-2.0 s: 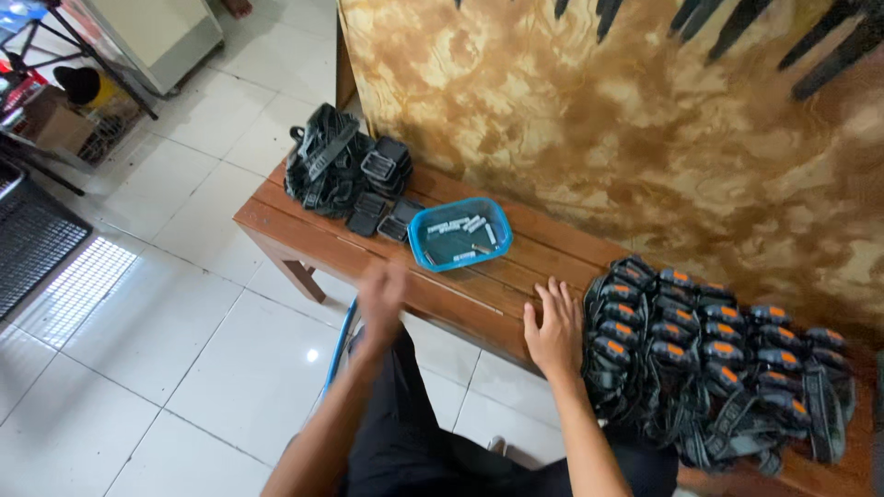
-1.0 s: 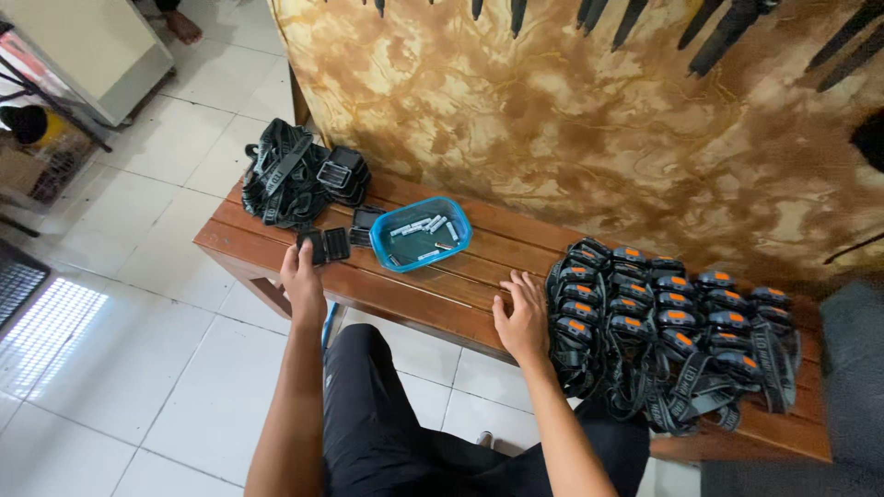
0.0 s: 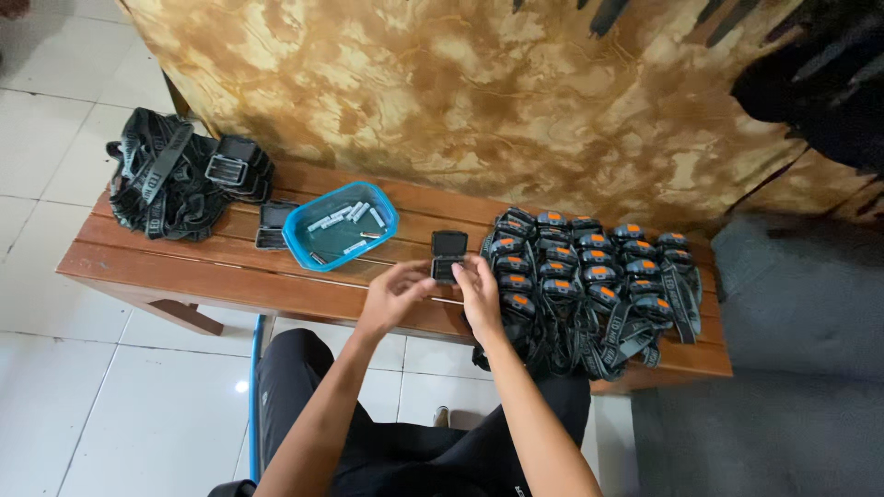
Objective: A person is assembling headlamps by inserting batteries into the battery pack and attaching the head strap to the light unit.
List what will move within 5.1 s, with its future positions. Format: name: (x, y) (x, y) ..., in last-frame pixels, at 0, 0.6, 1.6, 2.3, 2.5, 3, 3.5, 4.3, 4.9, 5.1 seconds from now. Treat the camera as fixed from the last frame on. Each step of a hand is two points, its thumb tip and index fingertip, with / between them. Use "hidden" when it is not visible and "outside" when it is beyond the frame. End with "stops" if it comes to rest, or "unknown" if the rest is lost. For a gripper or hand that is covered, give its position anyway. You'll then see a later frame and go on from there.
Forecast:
black headlamp unit with hinged battery cover: (447, 257) (428, 262) (438, 265) (440, 264) (439, 266) (431, 256) (408, 261) (405, 271) (407, 265) (405, 260)
white AAA battery: hidden hidden hidden hidden hidden hidden hidden hidden (352, 214) (410, 209)
left hand: (434, 284)/(426, 260) (417, 271)/(424, 265) (430, 280)/(429, 267) (421, 275)/(425, 265) (430, 287)/(431, 286) (422, 270)/(424, 268) (421, 273)/(395, 245) (428, 290)/(400, 257) stops
right hand: (453, 266)/(457, 258) (443, 286)/(441, 266) (448, 275)/(441, 274) (438, 279)/(446, 275) (451, 275)/(446, 274) (449, 276)/(447, 264) (443, 281)/(439, 275) (355, 243)/(351, 246) (342, 227)/(338, 222) (411, 207)/(409, 194)

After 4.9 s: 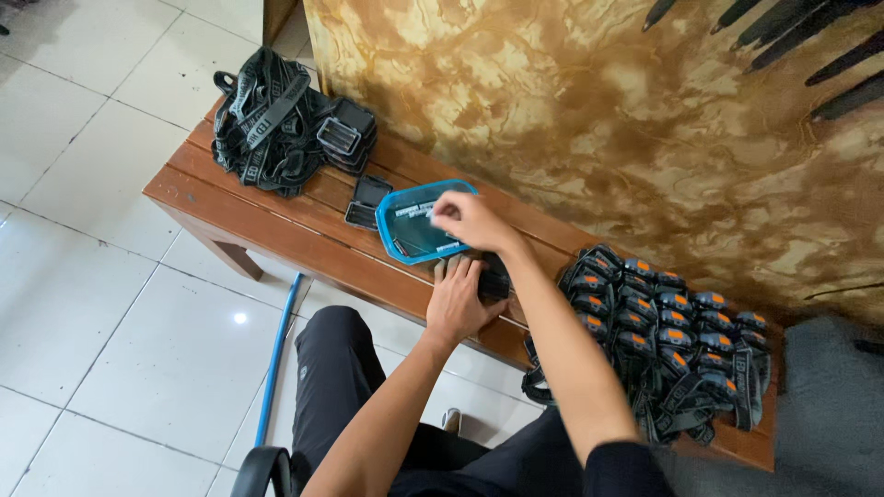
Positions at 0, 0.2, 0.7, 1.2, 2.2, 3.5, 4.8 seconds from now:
black headlamp unit with hinged battery cover: (493, 280) (493, 276) (499, 271) (513, 275) (512, 279) (508, 277) (502, 276)
white AAA battery: (446, 211) (513, 225) (523, 278) (516, 283) (505, 285) (500, 279) (489, 283)
left hand: (506, 311)/(485, 270) (504, 308)/(484, 272) (512, 304)/(484, 260) (506, 307)/(504, 262) (503, 308)/(500, 269) (502, 304)/(504, 266) (498, 290)/(487, 280)
right hand: (433, 221)/(430, 215) (516, 224)/(515, 209) (527, 279)/(537, 273) (517, 283)/(528, 281) (508, 296)/(509, 284) (505, 293)/(511, 288) (511, 287)/(522, 268)

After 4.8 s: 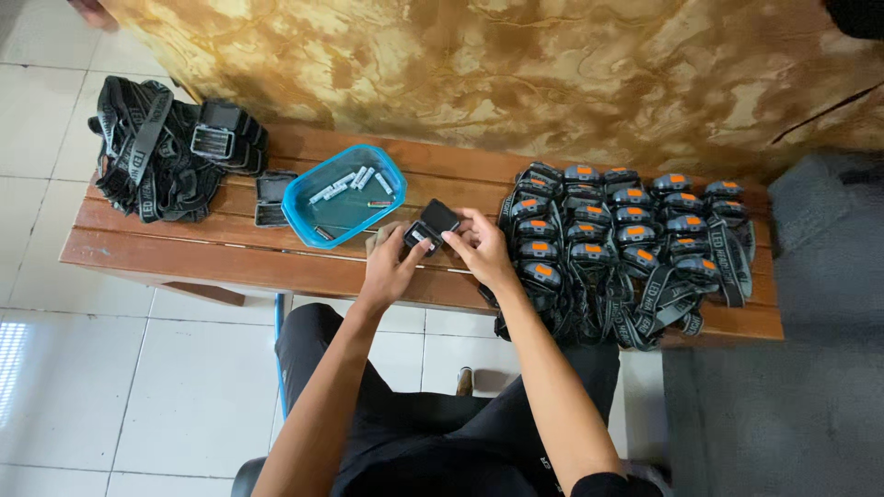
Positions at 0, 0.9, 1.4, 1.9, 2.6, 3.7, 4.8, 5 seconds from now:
black headlamp unit with hinged battery cover: (431, 228) (426, 232) (420, 233) (411, 242) (412, 233) (439, 242) (443, 248) (444, 249)
white AAA battery: (420, 239) (425, 247) (425, 251) hidden hidden (429, 241) (436, 248) (437, 249)
white AAA battery: hidden hidden hidden hidden (359, 168) (459, 244) (444, 249) (443, 250)
left hand: (428, 243)/(417, 236) (428, 239)/(418, 237) (422, 236)/(412, 244) (427, 242)/(415, 237) (418, 239)/(408, 236) (432, 245)/(429, 226) (446, 274)/(439, 223) (446, 273)/(439, 222)
right hand: (444, 236)/(452, 213) (441, 238)/(442, 212) (426, 203)/(426, 188) (370, 176)/(358, 171) (360, 173)/(345, 164) (458, 246)/(454, 236) (444, 251)/(446, 237) (445, 252)/(443, 239)

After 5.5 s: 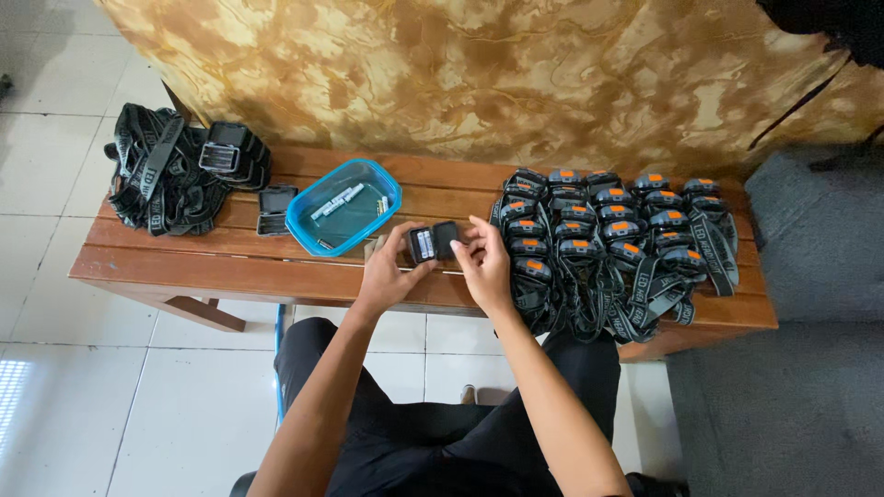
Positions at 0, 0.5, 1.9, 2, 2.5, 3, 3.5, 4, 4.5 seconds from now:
black headlamp unit with hinged battery cover: (434, 242) (452, 232) (422, 246) (420, 245) (419, 243) (418, 240) (415, 242) (426, 243) (430, 240)
white AAA battery: (423, 244) (438, 231) (412, 246) (411, 242) (415, 241) (413, 239) (407, 244) (420, 244) (419, 241)
white AAA battery: (428, 243) (445, 232) (418, 245) (417, 240) (419, 240) (417, 238) (413, 242) (425, 242) (424, 241)
white AAA battery: hidden hidden hidden hidden hidden hidden (427, 211) (448, 234) (461, 235)
left hand: (434, 267)/(422, 223) (435, 253)/(426, 236) (417, 243)/(415, 225) (419, 247)/(413, 223) (424, 263)/(407, 224) (422, 259)/(407, 228) (419, 261)/(401, 226) (429, 266)/(412, 224) (422, 259)/(415, 216)
right hand: (456, 244)/(470, 219) (461, 238)/(462, 233) (457, 229)/(460, 223) (445, 210)/(446, 205) (384, 202)/(382, 200) (390, 211)/(380, 202) (424, 201)/(434, 204) (449, 242)/(448, 224) (460, 244)/(462, 226)

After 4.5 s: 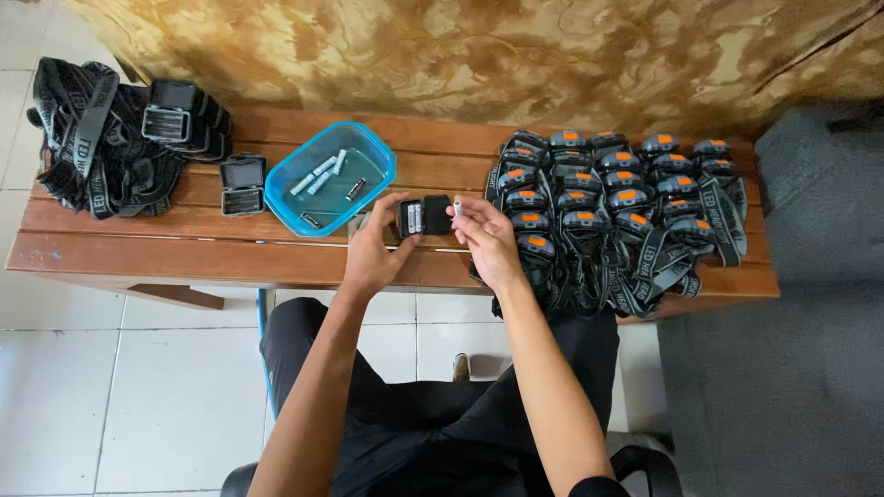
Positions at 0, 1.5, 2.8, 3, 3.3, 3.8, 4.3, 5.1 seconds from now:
black headlamp unit with hinged battery cover: (424, 217) (433, 240) (426, 244) (424, 244) (422, 245) (425, 249) (419, 250) (425, 245)
white AAA battery: (412, 218) (426, 228) (422, 230) (422, 233) (420, 233) (425, 235) (418, 237) (427, 230)
white AAA battery: (417, 218) (430, 234) (424, 236) (423, 239) (423, 239) (426, 241) (418, 243) (426, 236)
white AAA battery: (457, 208) (423, 219) (419, 224) (421, 227) (419, 227) (425, 228) (420, 229) (427, 224)
left hand: (415, 238)/(406, 190) (418, 240)/(425, 207) (416, 239)/(422, 209) (414, 240)/(425, 212) (417, 233)/(425, 214) (421, 224)/(427, 217) (410, 221)/(412, 232) (430, 242)/(425, 220)
right hand: (456, 219)/(458, 198) (437, 222)/(438, 211) (436, 225)/(436, 213) (434, 229)/(435, 214) (431, 230)/(431, 214) (434, 228)/(430, 216) (425, 229)/(425, 217) (430, 221)/(427, 214)

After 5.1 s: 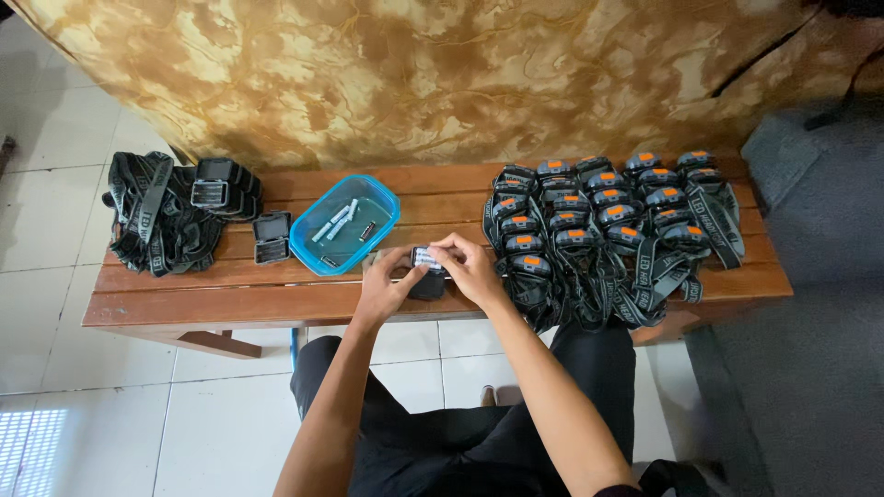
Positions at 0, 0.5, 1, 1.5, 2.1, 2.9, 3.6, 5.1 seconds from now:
black headlamp unit with hinged battery cover: (427, 272) (421, 255) (423, 252) (431, 252) (429, 257) (425, 258) (434, 258) (471, 230)
left hand: (429, 268)/(425, 249) (417, 256)/(415, 238) (399, 251)/(402, 243) (420, 253)/(415, 243) (430, 262)/(415, 245) (424, 264)/(416, 255) (426, 259)/(419, 249) (397, 245)/(407, 242)
right hand: (429, 250)/(426, 244) (441, 247)/(446, 237) (434, 258)/(434, 231) (443, 253)/(436, 227) (437, 264)/(433, 234) (431, 265)/(423, 236) (428, 269)/(425, 234) (462, 240)/(469, 216)

